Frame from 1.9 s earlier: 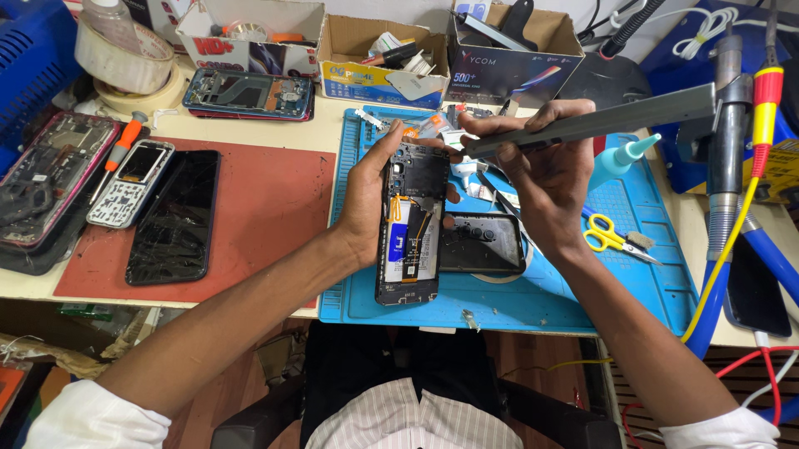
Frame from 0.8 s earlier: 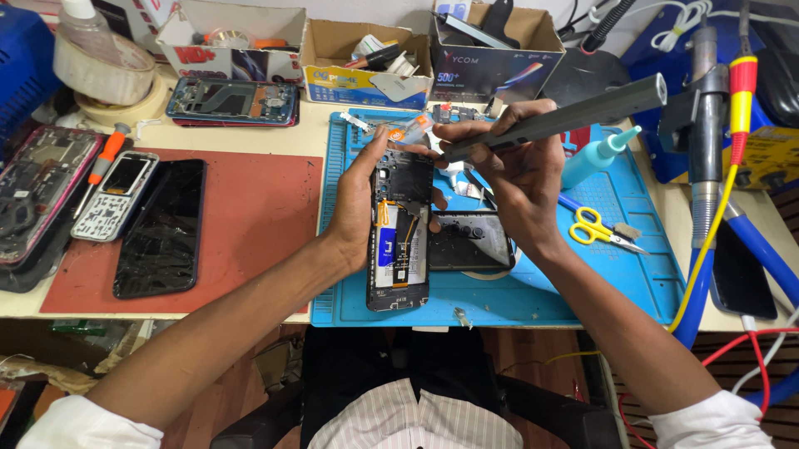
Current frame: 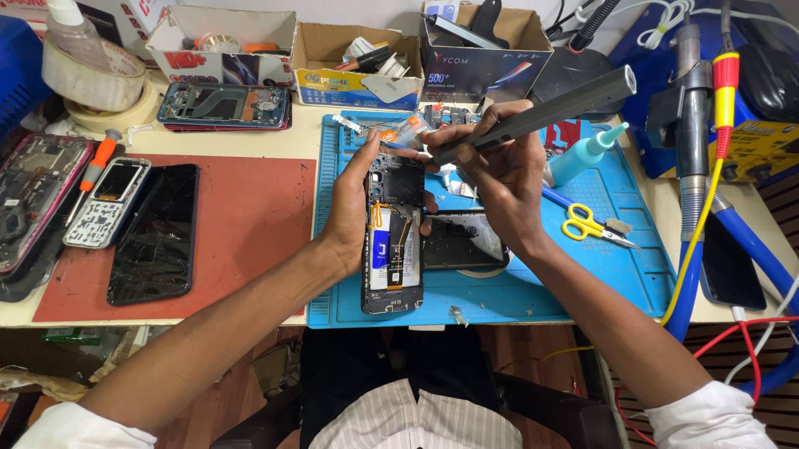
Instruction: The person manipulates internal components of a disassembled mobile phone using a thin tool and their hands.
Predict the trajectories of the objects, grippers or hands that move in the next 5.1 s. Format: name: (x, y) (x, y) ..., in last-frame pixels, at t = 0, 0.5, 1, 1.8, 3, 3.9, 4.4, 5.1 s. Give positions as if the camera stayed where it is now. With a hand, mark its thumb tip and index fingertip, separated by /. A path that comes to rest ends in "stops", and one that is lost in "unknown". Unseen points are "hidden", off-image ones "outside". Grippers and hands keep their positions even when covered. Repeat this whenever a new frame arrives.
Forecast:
opened smartphone with exposed battery: (395, 232) (398, 231) (415, 216) (417, 210) (408, 224) (382, 197) (386, 206) (384, 206)
grey electric screwdriver: (529, 118) (534, 117) (562, 107) (531, 87) (547, 83) (474, 143) (446, 227) (442, 219)
left hand: (368, 129)/(422, 157) (370, 124)/(423, 151) (398, 96)/(447, 137) (388, 94)/(433, 132) (403, 108)/(447, 151) (375, 77)/(435, 122) (390, 92)/(443, 140) (379, 83)/(434, 130)
right hand: (459, 146)/(482, 127) (460, 145)/(484, 126) (484, 128)/(508, 111) (460, 120)/(480, 107) (481, 126)/(491, 98) (472, 184)/(462, 172) (451, 250)/(454, 229) (470, 240)/(461, 219)

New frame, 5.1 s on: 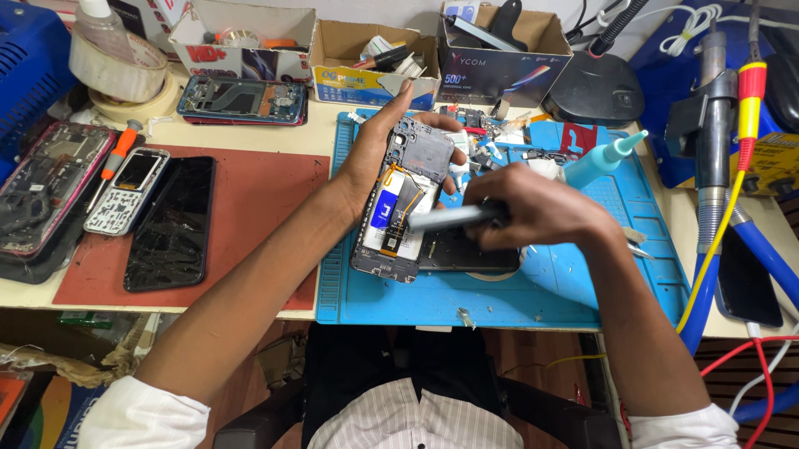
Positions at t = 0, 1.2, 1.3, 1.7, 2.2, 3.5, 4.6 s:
opened smartphone with exposed battery: (402, 201) (423, 232) (422, 232) (421, 234) (420, 237) (421, 227) (421, 227)
grey electric screwdriver: (458, 217) (476, 132) (476, 132) (483, 139) (484, 132) (501, 114) (546, 85)
left hand: (403, 77)/(456, 127) (443, 116)/(478, 165) (443, 118)/(482, 165) (444, 122)/(482, 165) (440, 115)/(491, 164) (421, 108)/(455, 152) (425, 106)/(461, 155)
right hand: (486, 238)/(478, 217) (469, 167)/(469, 154) (469, 169)/(469, 158) (468, 175)/(467, 150) (466, 174)/(460, 153) (489, 148)/(473, 115) (536, 111)/(524, 70)

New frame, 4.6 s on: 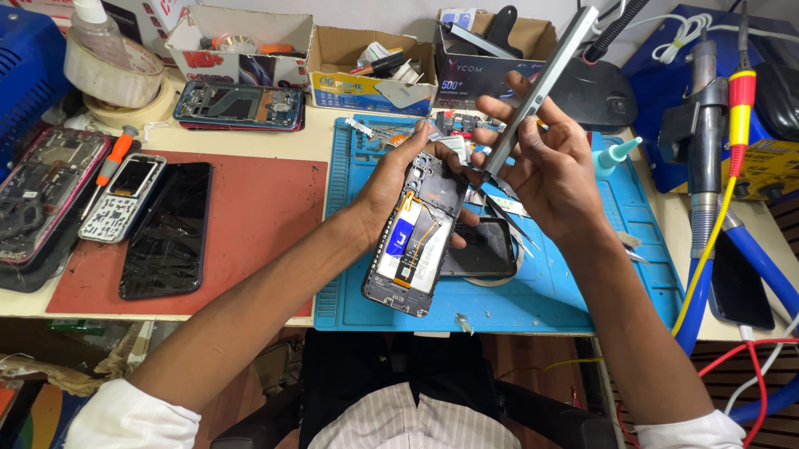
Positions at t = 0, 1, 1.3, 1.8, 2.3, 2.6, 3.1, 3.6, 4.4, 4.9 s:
opened smartphone with exposed battery: (416, 236) (415, 237) (415, 238) (413, 238) (413, 238) (413, 240) (413, 241) (415, 245) (411, 244) (398, 215)
grey electric screwdriver: (537, 96) (569, 115) (566, 116) (563, 116) (559, 124) (559, 126) (559, 126) (561, 124) (557, 124) (586, 114)
left hand: (418, 116)/(454, 164) (421, 121)/(456, 172) (420, 122)/(459, 165) (419, 123)/(462, 162) (413, 119)/(465, 170) (414, 118)/(467, 167) (416, 121)/(469, 168) (426, 131)/(470, 168) (426, 125)/(471, 166) (403, 98)/(441, 145)
right hand: (528, 121)/(515, 81) (510, 133)/(542, 97) (505, 135)/(538, 108) (497, 142)/(530, 115) (490, 146)/(524, 122) (489, 148)/(523, 128) (490, 147)/(523, 127) (488, 148)/(520, 125) (483, 148)/(510, 128) (512, 135)/(531, 113)

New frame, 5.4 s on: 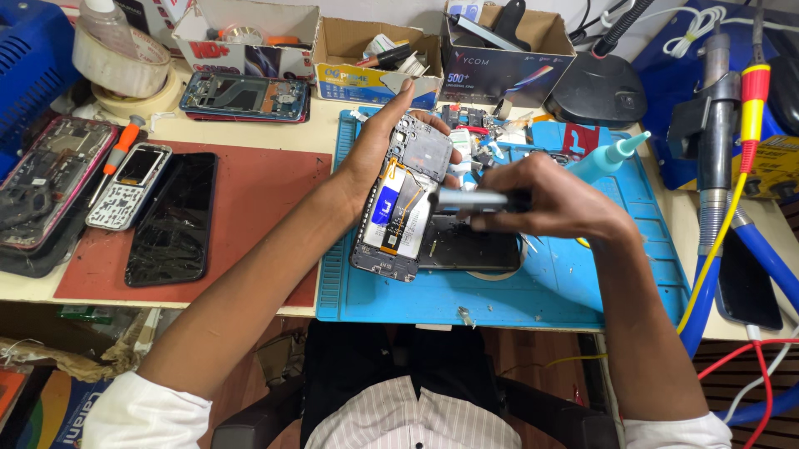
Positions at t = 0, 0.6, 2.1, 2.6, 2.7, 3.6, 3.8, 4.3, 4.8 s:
opened smartphone with exposed battery: (402, 201) (404, 200) (419, 248) (420, 249) (420, 249) (419, 245) (421, 237) stops
grey electric screwdriver: (481, 200) (437, 241) (486, 133) (484, 137) (483, 140) (515, 99) (579, 83) (584, 110) (583, 114)
left hand: (405, 79)/(445, 128) (405, 81)/(450, 128) (430, 114)/(496, 171) (430, 116)/(501, 171) (430, 116)/(504, 165) (431, 119)/(476, 174) (421, 114)/(459, 169) (420, 114)/(449, 166) (419, 113)/(452, 166)
right hand: (489, 228)/(481, 213) (455, 257)/(464, 242) (460, 171)/(460, 158) (459, 174)/(463, 161) (460, 175)/(464, 162) (498, 136)/(489, 93) (552, 107)/(566, 74) (524, 124)/(556, 106) (519, 131)/(548, 112)

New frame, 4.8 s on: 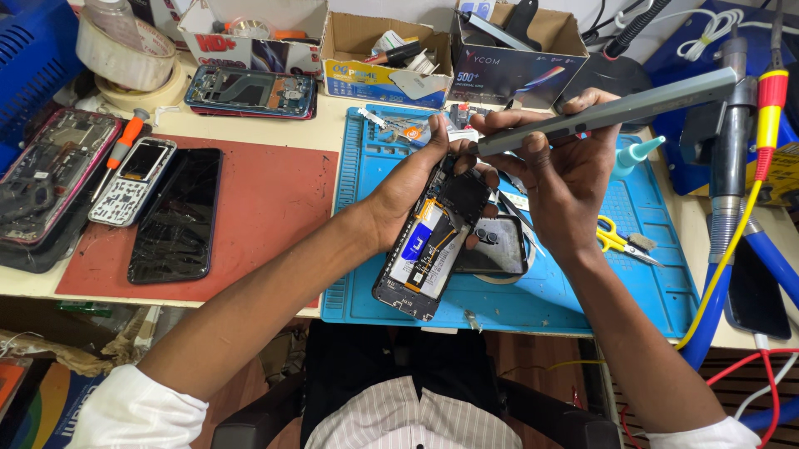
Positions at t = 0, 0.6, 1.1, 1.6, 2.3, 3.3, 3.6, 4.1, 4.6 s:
opened smartphone with exposed battery: (429, 239) (429, 239) (428, 239) (429, 240) (431, 242) (434, 243) (434, 245) (439, 251) (424, 205)
grey electric screwdriver: (602, 116) (602, 118) (603, 124) (596, 137) (599, 131) (594, 132) (593, 132) (597, 137) (590, 81)
left hand: (431, 111)/(463, 167) (431, 113)/(463, 172) (433, 114)/(484, 159) (423, 111)/(485, 167) (419, 107)/(491, 169) (430, 113)/(480, 174) (438, 121)/(460, 179) (455, 137)/(473, 179) (434, 87)/(470, 132)
right hand: (534, 132)/(565, 114) (529, 133)/(566, 116) (524, 144)/(561, 119) (516, 149)/(552, 141) (518, 144)/(551, 134) (510, 145)/(548, 134) (507, 146)/(541, 135) (515, 151)/(548, 129) (527, 142)/(539, 119)

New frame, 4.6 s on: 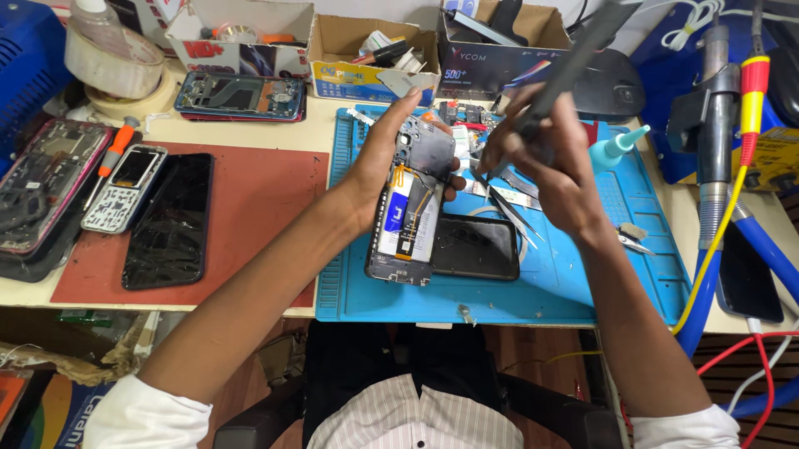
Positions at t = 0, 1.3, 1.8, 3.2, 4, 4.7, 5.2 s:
opened smartphone with exposed battery: (409, 203) (400, 200) (400, 200) (433, 230) (434, 228) (442, 232) (443, 230)
grey electric screwdriver: (564, 75) (433, 262) (430, 264) (449, 166) (437, 185) (447, 180) (443, 189)
left hand: (413, 87)/(451, 129) (396, 84)/(448, 131) (397, 86)/(448, 134) (413, 110)/(462, 158) (413, 117)/(464, 161) (414, 112)/(470, 158) (412, 113)/(463, 152)
right hand: (506, 138)/(517, 115) (456, 269)/(436, 253) (454, 271)/(433, 255) (436, 192)/(444, 173) (443, 200)/(445, 178) (453, 193)/(444, 168) (452, 195)/(445, 174)

